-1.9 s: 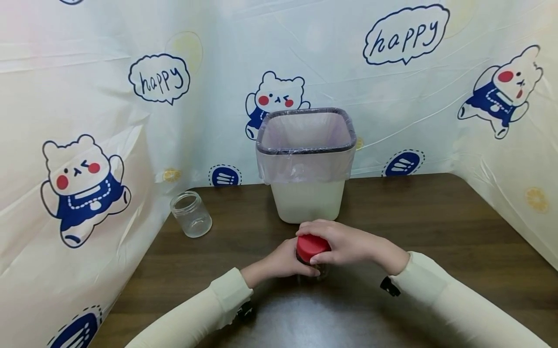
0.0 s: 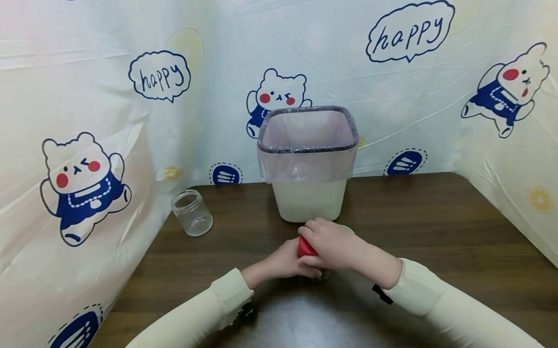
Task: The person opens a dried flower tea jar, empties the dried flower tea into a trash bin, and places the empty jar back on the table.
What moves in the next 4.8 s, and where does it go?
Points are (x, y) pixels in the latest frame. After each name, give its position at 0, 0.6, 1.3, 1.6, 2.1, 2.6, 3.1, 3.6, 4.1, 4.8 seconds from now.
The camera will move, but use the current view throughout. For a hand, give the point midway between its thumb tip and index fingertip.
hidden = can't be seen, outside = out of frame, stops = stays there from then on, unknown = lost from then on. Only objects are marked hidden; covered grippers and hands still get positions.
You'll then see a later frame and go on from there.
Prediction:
right hand: (292, 248) (297, 262) (288, 250) (294, 250) (295, 250) (295, 258) (296, 261) (287, 250) (295, 251) (295, 259)

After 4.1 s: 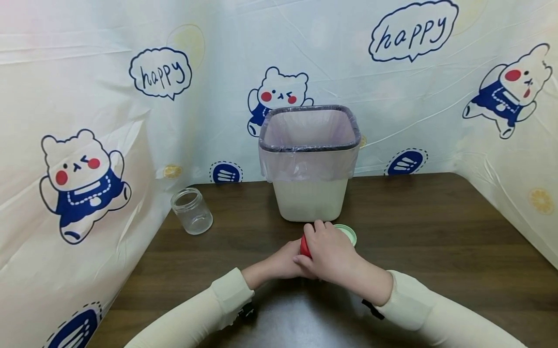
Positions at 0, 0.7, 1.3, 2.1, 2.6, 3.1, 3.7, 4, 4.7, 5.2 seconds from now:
red jar lid: (313, 246) (314, 251) (314, 251) (313, 249) (314, 248) (314, 244) (321, 227) (328, 218) (349, 209) (362, 206)
right hand: (296, 250) (297, 258) (288, 253) (297, 256) (299, 255) (297, 249) (302, 233) (307, 224) (330, 213) (346, 201)

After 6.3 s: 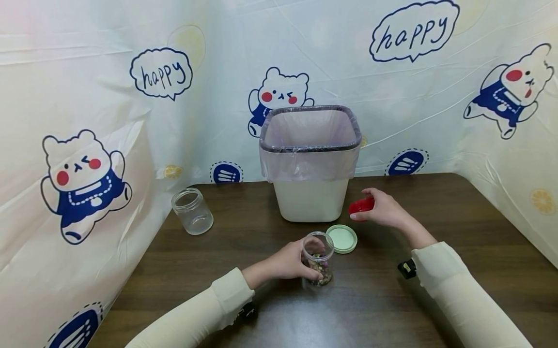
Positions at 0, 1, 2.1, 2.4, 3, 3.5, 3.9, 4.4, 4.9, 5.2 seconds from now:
red jar lid: (363, 206) (357, 214) stops
right hand: (350, 203) (348, 212) (348, 216) (348, 216) (348, 212) (348, 190) (352, 168) (356, 138) (353, 120) (347, 119)

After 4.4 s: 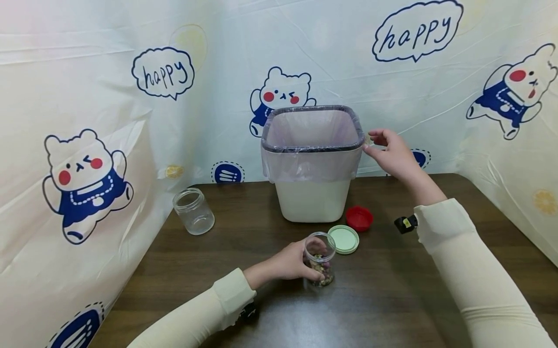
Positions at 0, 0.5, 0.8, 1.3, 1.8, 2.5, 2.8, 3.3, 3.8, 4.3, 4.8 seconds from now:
clear dried flower tea jar: (319, 260) (319, 260) (319, 260) (319, 260) (319, 260) (317, 259) (312, 254) (294, 229) (265, 204) (247, 182) (237, 157)
left hand: (317, 264) (318, 264) (318, 263) (317, 263) (317, 263) (316, 262) (311, 256) (292, 232) (264, 206) (246, 180) (234, 152)
right hand: (358, 139) (356, 121) (350, 119) stops

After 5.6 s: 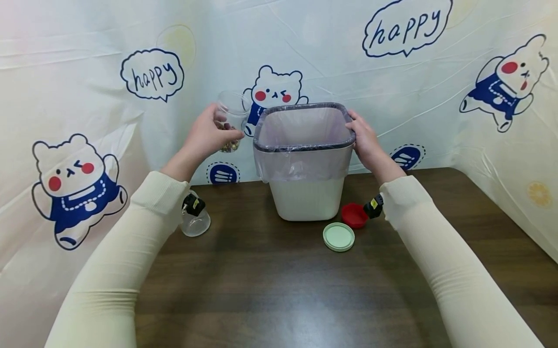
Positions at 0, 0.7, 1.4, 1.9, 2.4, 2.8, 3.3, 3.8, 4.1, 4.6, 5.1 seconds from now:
clear dried flower tea jar: (229, 123) (246, 103) (258, 103) (262, 105) (265, 106) (264, 107) (265, 108) (266, 111) stops
left hand: (227, 123) (237, 108) (248, 105) (252, 107) stops

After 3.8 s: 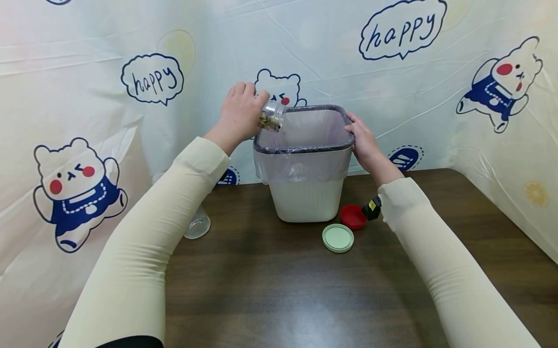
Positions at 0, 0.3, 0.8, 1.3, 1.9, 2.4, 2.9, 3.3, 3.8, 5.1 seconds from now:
clear dried flower tea jar: (264, 113) (265, 113) (263, 113) (265, 115) (264, 116) (265, 116) (266, 117) (267, 118) (269, 116) (271, 100)
left hand: (253, 113) (253, 112) (251, 111) (252, 109) (251, 106) (252, 104) (253, 106) (253, 107) (253, 106) (269, 102)

